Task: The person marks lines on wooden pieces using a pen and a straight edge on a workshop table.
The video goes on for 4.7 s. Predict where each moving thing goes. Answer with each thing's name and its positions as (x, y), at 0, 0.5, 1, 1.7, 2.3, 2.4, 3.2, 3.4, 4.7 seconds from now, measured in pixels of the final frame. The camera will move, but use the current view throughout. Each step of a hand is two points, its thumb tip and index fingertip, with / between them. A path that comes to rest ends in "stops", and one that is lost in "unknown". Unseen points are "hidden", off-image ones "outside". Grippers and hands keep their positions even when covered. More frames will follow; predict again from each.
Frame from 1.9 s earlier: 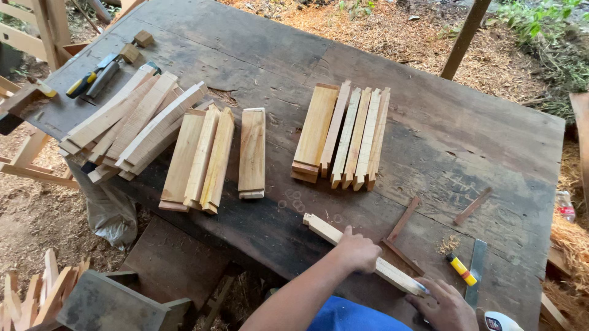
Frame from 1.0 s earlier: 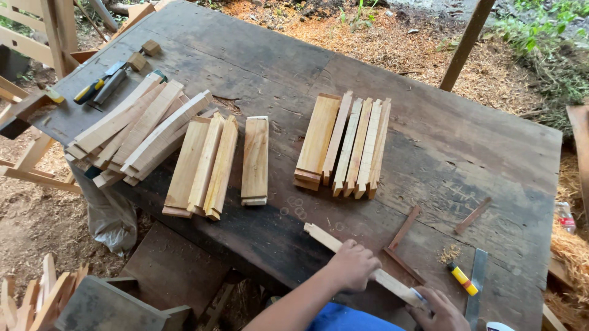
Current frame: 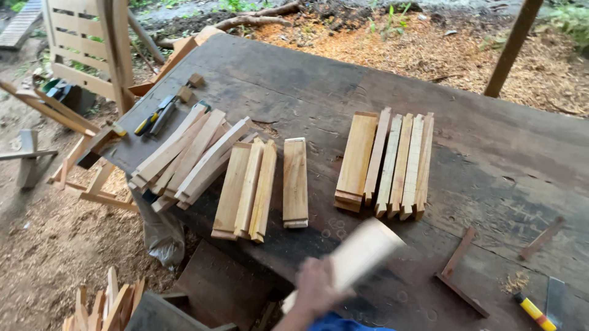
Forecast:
pale white tenoned board: (346, 263) (244, 184) (246, 177) stops
golden-yellow tenoned board: (357, 155) (357, 155) (360, 156) (365, 217) (414, 283) (427, 289) (452, 299) (451, 299) (411, 274)
blue and white pen: outside outside outside (455, 298) outside outside outside outside outside
rusty brown try square: (450, 267) (450, 267) (450, 267) (450, 267) (541, 329) outside outside outside outside
left hand: (353, 296)/(330, 267) (262, 194)/(246, 180) (355, 220)/(350, 180) (303, 274)/(325, 243) (315, 285)/(353, 269) (336, 289)/(370, 267) (437, 306)/(432, 294) (434, 299)/(436, 297) (393, 259)/(390, 257)
right hand: (429, 315)/(433, 300) outside/(442, 326) outside/(464, 323) (445, 316)/(463, 292) outside outside outside outside outside

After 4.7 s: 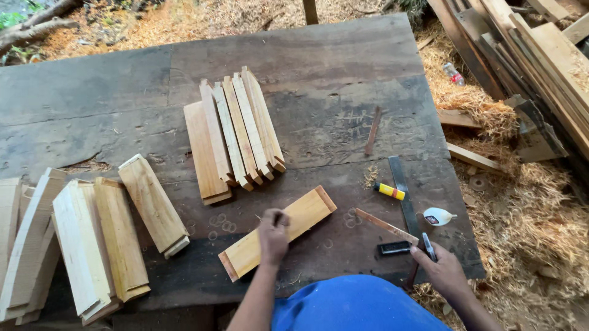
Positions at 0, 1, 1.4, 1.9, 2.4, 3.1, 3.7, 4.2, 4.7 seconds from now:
golden-yellow tenoned board: (277, 234) (289, 243) (293, 241) (299, 237) (296, 235) (289, 236) stops
blue and white pen: (429, 246) (347, 224) (353, 223) (356, 223) (357, 220) (338, 202) (342, 195) (343, 198) (338, 198)
rusty brown try square: (401, 234) (327, 208) (329, 208) (331, 209) (329, 206) stops
left hand: (285, 215)/(283, 215) (332, 260)/(328, 216) (331, 246)/(331, 212) (336, 242)/(337, 212) (332, 241)/(334, 211) stops
right hand: (414, 250)/(418, 252) (339, 232)/(343, 227) (343, 226)/(344, 232) (345, 227)/(346, 230) (352, 224)/(356, 231) (331, 207)/(336, 205) (333, 199)/(341, 201) (333, 203)/(340, 207) (331, 202)/(334, 200)

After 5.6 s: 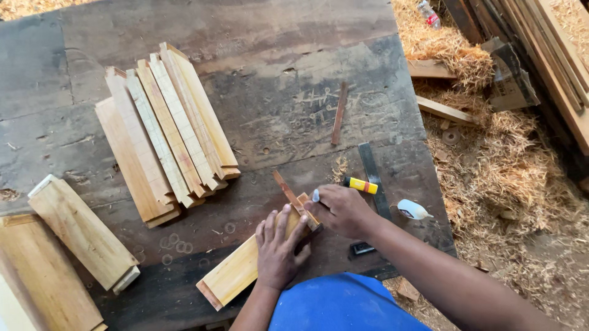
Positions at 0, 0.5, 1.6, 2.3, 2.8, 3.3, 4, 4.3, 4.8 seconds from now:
golden-yellow tenoned board: (258, 252) (258, 253) (273, 252) (291, 247) (295, 235) stops
blue and white pen: (316, 197) (307, 194) (308, 224) (326, 236) (331, 222) (297, 204) (257, 227) (233, 220) (207, 255)
rusty brown try square: (297, 204) (298, 206) (187, 280) (237, 256) (238, 250) (242, 246) (241, 242) (243, 240) (245, 246)
left hand: (305, 248)/(305, 217) (306, 249)/(305, 218) (200, 313)/(195, 303) (258, 273)/(249, 268) (245, 272)/(252, 264) (249, 264)/(256, 259) stops
right hand: (306, 206)/(313, 204) (297, 199)/(300, 195) (328, 251)/(303, 212) (332, 260)/(328, 230) (336, 240)/(337, 219) (299, 216)/(302, 205) (261, 235)/(253, 225) (231, 236)/(235, 228) (203, 269)/(210, 264)

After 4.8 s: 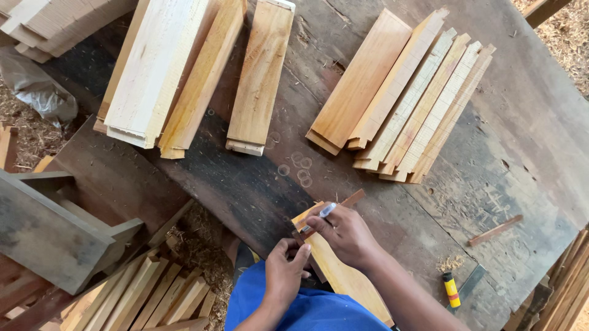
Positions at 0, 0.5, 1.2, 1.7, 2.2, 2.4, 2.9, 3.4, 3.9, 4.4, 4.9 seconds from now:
golden-yellow tenoned board: (341, 268) (341, 268) (341, 268) (341, 268) (331, 270) (326, 270) (326, 256) (324, 275) (320, 260) stops
blue and white pen: (321, 215) (345, 194) (319, 213) (400, 276) (435, 327) (422, 328) outside outside outside outside outside
rusty brown try square: (312, 230) (315, 226) (311, 231) (355, 251) (442, 294) (429, 293) outside outside (372, 284) (369, 296) (371, 301)
left hand: (307, 244)/(306, 246) (308, 244)/(306, 245) (308, 244)/(306, 246) (348, 275)/(337, 269) (345, 310)/(364, 291) (326, 286)/(353, 284) (344, 268)/(353, 254) (331, 324)/(369, 283) (352, 270)/(369, 256) (359, 269)/(370, 264) (359, 272)/(372, 268)
right hand: (310, 220)/(308, 219) (331, 203)/(333, 203) (310, 217)/(311, 216) (392, 277)/(404, 279) (415, 324)/(435, 313) (404, 326)/(415, 320) outside outside outside outside outside

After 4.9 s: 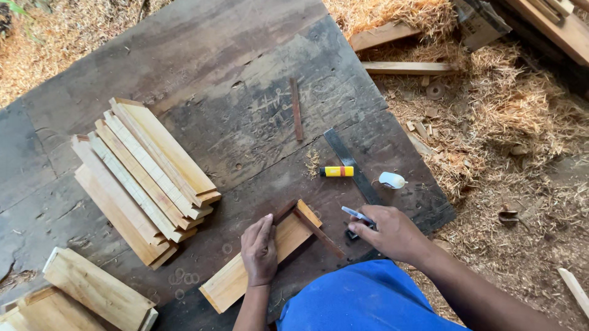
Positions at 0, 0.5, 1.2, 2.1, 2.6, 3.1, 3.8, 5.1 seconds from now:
golden-yellow tenoned board: (260, 257) (260, 257) (260, 257) (260, 257) (260, 257) (260, 257) (260, 257) (242, 285)
blue and white pen: (358, 216) (349, 209) (327, 221) (313, 223) (326, 234) (343, 242) (337, 220) (368, 237)
rusty brown try square: (306, 221) (305, 224) (301, 223) (299, 223) (299, 225) (301, 225) (300, 202) (334, 216)
left hand: (274, 228)/(271, 216) (270, 229)/(269, 219) (268, 229)/(266, 217) (266, 230)/(264, 219) (266, 231)/(264, 220) (265, 233)/(264, 222) (313, 255)/(300, 241) (240, 280)/(179, 288)
right hand: (351, 226)/(360, 223) (338, 215)/(338, 215) (323, 228)/(316, 214) (311, 228)/(301, 216) (321, 238)/(313, 230) (337, 244)/(337, 243) (313, 234)/(311, 225) (354, 252)/(354, 226)

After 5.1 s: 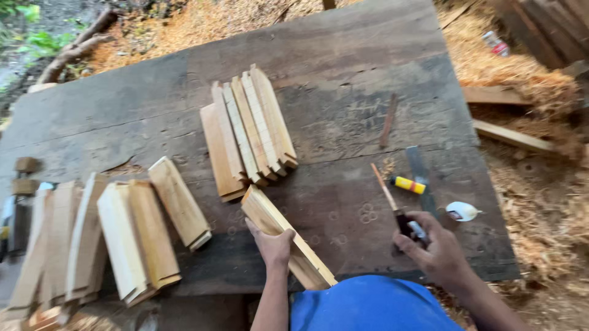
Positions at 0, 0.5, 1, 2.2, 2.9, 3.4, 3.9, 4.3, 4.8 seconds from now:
golden-yellow tenoned board: (289, 239) (286, 228) (313, 226) (317, 224) (317, 225) (315, 223) (313, 220) stops
blue and white pen: (417, 231) (416, 201) (380, 214) (376, 212) (375, 213) (383, 194) (375, 173) (372, 178) (359, 175)
rusty brown try square: (392, 203) (381, 187) (352, 203) (347, 195) (347, 194) (346, 190) (344, 189) stops
left hand: (292, 231)/(245, 218) (296, 242)/(300, 200) (343, 232)/(336, 201) (351, 230)/(353, 203) (351, 230)/(353, 202) (349, 228)/(352, 201) (347, 225)/(351, 199) stops
right hand: (399, 237)/(406, 220) (395, 205)/(394, 206) (361, 221)/(361, 217) (362, 215)/(361, 218) (362, 214)/(361, 218) (377, 195)/(386, 205) (367, 173)/(369, 174) (362, 178)/(365, 181) (352, 180)/(360, 183)

